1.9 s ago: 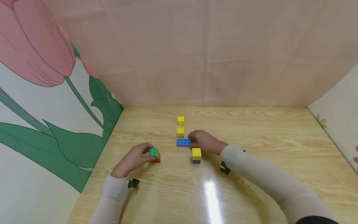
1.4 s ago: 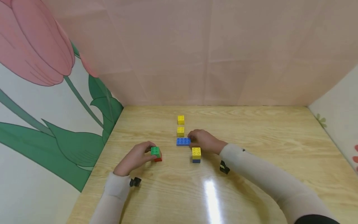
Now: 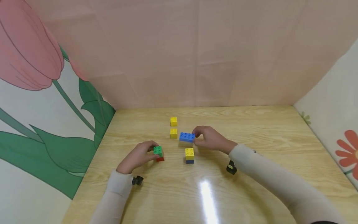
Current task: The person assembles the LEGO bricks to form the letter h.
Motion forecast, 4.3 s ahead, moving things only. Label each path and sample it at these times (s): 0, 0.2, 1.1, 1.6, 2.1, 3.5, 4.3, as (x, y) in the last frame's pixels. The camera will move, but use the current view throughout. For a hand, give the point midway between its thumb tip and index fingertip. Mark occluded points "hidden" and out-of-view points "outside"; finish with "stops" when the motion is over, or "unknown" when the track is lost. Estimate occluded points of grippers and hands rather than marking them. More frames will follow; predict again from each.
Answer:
green and red brick stack: (159, 153) (160, 154) (163, 152) (166, 153) (169, 151) (172, 152) (174, 154)
long blue brick: (187, 137) (186, 137) (182, 138) (180, 139) (180, 140) (178, 143) (179, 145)
left hand: (166, 153) (167, 152) (171, 152) (174, 152) (177, 150) (180, 149) (181, 151)
right hand: (199, 139) (198, 138) (194, 139) (193, 141) (192, 142) (191, 145) (192, 146)

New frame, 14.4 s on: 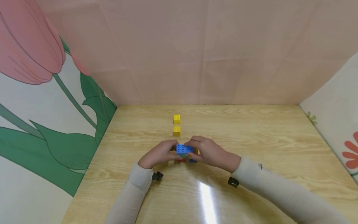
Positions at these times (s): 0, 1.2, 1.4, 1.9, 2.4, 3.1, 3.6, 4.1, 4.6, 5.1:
right hand: (193, 152) (193, 152) (193, 152) (193, 152) (193, 151) (192, 145) (193, 133) (190, 131) stops

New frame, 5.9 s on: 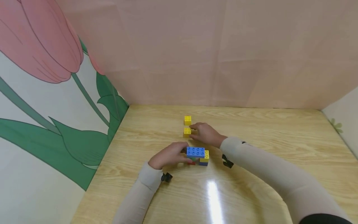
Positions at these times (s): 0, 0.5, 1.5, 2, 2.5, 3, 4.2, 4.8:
square yellow brick: (187, 133) (188, 133) (190, 128) (190, 131) (192, 135) (191, 144) (191, 148) (191, 149)
right hand: (196, 132) (197, 132) (199, 128) (200, 130) (202, 136) (202, 143) (200, 148) (200, 149)

